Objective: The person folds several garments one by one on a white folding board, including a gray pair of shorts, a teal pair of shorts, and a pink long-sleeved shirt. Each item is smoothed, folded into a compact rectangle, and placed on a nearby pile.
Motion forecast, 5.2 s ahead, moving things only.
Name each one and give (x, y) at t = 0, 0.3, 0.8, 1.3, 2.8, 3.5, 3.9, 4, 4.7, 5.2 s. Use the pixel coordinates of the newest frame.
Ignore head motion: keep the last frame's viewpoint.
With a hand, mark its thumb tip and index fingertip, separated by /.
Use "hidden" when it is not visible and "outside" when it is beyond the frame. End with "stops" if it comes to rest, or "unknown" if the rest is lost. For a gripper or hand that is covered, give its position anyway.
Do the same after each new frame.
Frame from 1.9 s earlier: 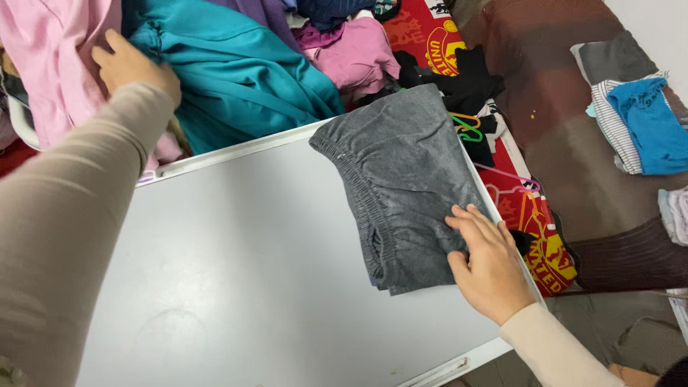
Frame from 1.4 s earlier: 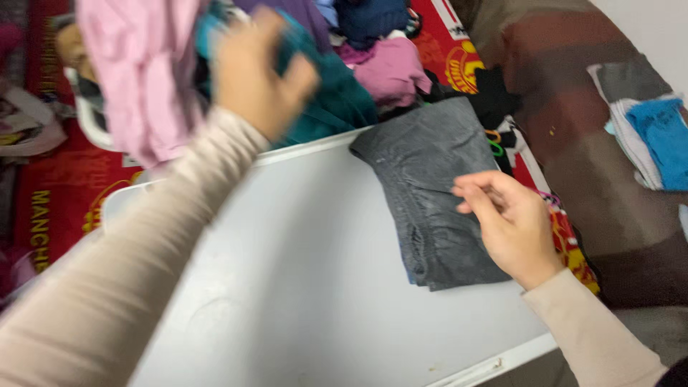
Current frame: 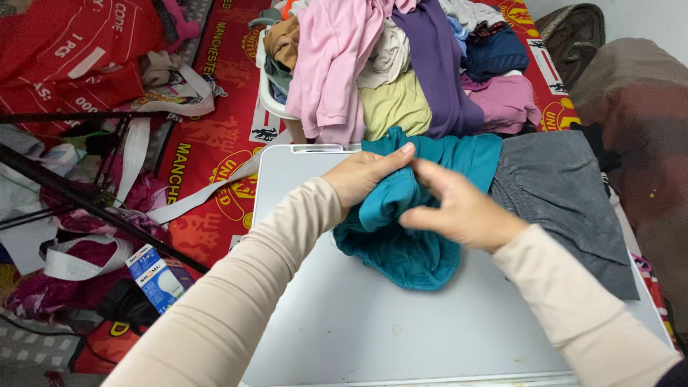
teal shorts with number 10: (406, 220) (405, 210) (403, 193) (398, 197) (374, 264) (377, 230) (379, 227) (378, 221) (376, 219) (365, 216)
left hand: (414, 155)/(410, 189) (370, 199)/(364, 173) (369, 200)/(375, 198) (376, 177)/(385, 167) (329, 213)/(321, 189) (342, 155)/(383, 182) (355, 204)/(361, 178) (326, 187)/(338, 173) (355, 219)/(336, 203) (349, 169)/(361, 185)
right hand: (411, 212)/(399, 176) (415, 171)/(401, 172) (417, 155)/(406, 153) (426, 170)/(416, 151) (369, 243)/(352, 222) (400, 185)/(392, 178) (423, 169)/(407, 176) (451, 154)/(429, 159) (398, 184)/(381, 179) (378, 238)/(364, 218)

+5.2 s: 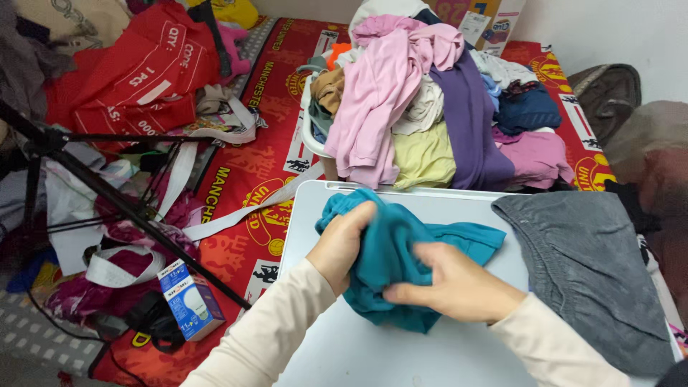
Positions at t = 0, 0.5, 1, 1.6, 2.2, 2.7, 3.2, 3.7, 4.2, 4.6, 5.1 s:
teal shorts with number 10: (392, 253) (410, 244) (392, 277) (404, 245) (419, 260) (415, 206) (390, 250) (387, 272) (401, 235) (394, 253) (407, 239)
left hand: (381, 206)/(390, 222) (400, 254)/(400, 219) (373, 218)/(383, 197) (325, 185)/(324, 173) (391, 173)/(424, 179) (294, 105)/(348, 113) (370, 130)/(402, 163) (412, 207)/(411, 198) (384, 144)/(416, 163) (314, 190)/(316, 197) (320, 116)/(354, 129)
right hand: (404, 276)/(391, 255) (427, 223)/(416, 215) (405, 257)/(395, 238) (477, 198)/(453, 187) (455, 204)/(444, 199) (545, 166)/(545, 175) (400, 219)/(392, 206) (419, 209)/(417, 178) (393, 222)/(370, 223) (491, 181)/(458, 184) (457, 193)/(464, 160)

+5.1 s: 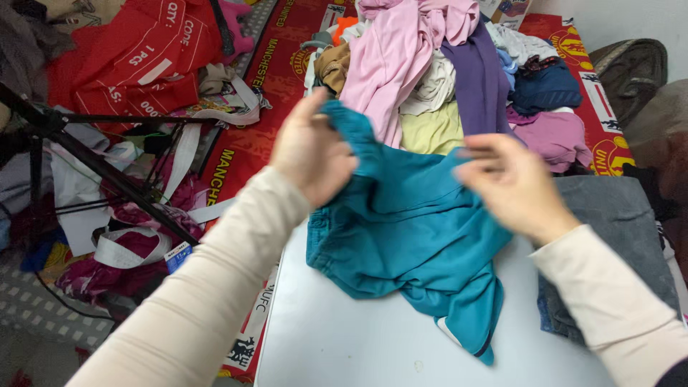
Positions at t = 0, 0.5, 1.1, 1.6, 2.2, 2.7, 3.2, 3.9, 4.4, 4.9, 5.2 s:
teal shorts with number 10: (409, 226) (418, 229) (410, 188) (397, 191) (400, 252) (419, 245) (404, 217) (282, 225) (404, 273) (436, 274) (427, 282)
left hand: (318, 98)/(354, 111) (371, 154)/(342, 150) (315, 94)/(321, 90) (275, 116)/(276, 100) (363, 187)/(374, 162) (327, 239)/(332, 212) (291, 223)/(294, 203) (206, 311)/(193, 289) (493, 377)/(462, 374) (561, 374)/(538, 362) (337, 319)/(320, 320)
right hand: (462, 179)/(470, 143) (435, 152)/(432, 138) (532, 112)/(531, 93) (522, 107)/(522, 88) (393, 221)/(392, 197) (461, 180)/(460, 165) (472, 125)/(460, 119) (402, 91)/(393, 80) (501, 177)/(489, 177) (557, 177)/(553, 175) (465, 190)/(452, 184)

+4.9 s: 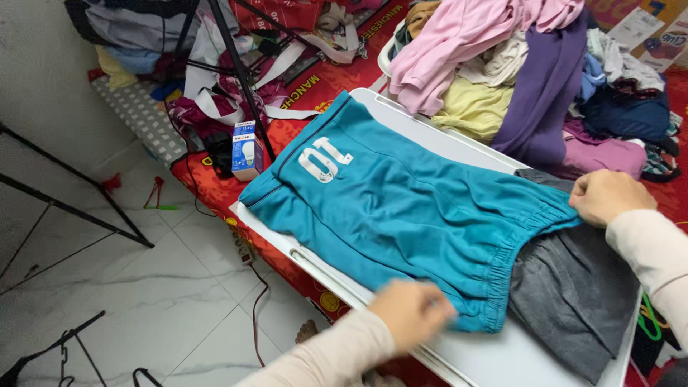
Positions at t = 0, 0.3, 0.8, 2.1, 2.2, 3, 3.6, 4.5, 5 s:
teal shorts with number 10: (403, 210) (391, 209) (382, 200) (368, 179) (369, 180) (368, 167) (365, 199) (363, 196) (367, 207)
left hand: (443, 308)/(435, 300) (308, 190)/(297, 186) (292, 139)/(278, 160) (253, 174)/(233, 172) (259, 174)/(235, 166) (255, 158)/(239, 152) (246, 165)/(235, 176) (240, 164)/(229, 175) (285, 125)/(282, 134)
right hand: (573, 196)/(572, 195) (467, 154)/(462, 149) (384, 132)/(387, 131) (330, 109)/(337, 102) (331, 113)/(339, 102) (369, 238)/(384, 217) (399, 312)/(409, 300) (420, 332)/(425, 329) (460, 251)/(473, 262)

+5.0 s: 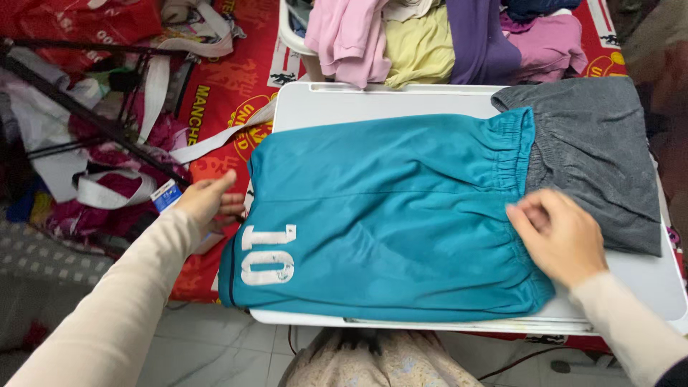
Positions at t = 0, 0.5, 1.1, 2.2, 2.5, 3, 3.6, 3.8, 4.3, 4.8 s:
teal shorts with number 10: (387, 215) (390, 230) (366, 188) (377, 186) (378, 180) (412, 177) (412, 203) (408, 205) (416, 206) (417, 209)
left hand: (232, 177)/(228, 185) (278, 174)/(282, 148) (250, 113)/(239, 94) (232, 257)/(232, 243) (238, 220)/(265, 234) (332, 145)/(332, 133) (441, 113)/(455, 81) (453, 126)/(449, 100) (429, 129)/(413, 94) (391, 206)/(367, 210)
right hand: (510, 211)/(524, 213) (472, 171)/(458, 131) (504, 128)/(500, 109) (507, 283)/(501, 245) (358, 230)/(361, 210) (360, 151)/(334, 154) (455, 224)/(457, 230) (454, 223)/(461, 244) (474, 250)/(519, 233) (481, 245)/(495, 233)

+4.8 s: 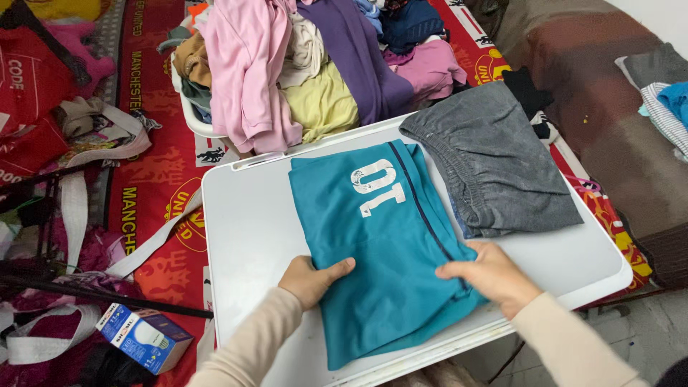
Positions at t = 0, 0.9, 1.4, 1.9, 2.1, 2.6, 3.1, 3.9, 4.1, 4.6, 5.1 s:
teal shorts with number 10: (376, 249) (504, 166) (503, 170) (503, 170) (503, 170) (491, 173) (502, 171) (557, 215) (561, 224) (627, 233) outside
folded gray shorts: (495, 161) hidden hidden hidden hidden hidden hidden (500, 148) (508, 153) (589, 145) hidden
left hand: (348, 260)/(329, 268) (479, 184)/(432, 168) (459, 207)/(443, 207) (481, 189)/(454, 150) (377, 163)/(366, 140) (403, 160)/(386, 167) (490, 154)/(472, 175) (488, 183)/(505, 210) (479, 194)/(514, 207) (561, 143)/(578, 158) outside/(677, 73)
right hand: (442, 269)/(452, 249) (591, 179)/(584, 163) (534, 124)/(545, 91) (475, 155)/(480, 123) (483, 171)/(486, 134) (531, 177)/(565, 150) (544, 175)/(540, 183) (648, 195)/(609, 211) (661, 206)/(622, 223) outside/(682, 222) outside

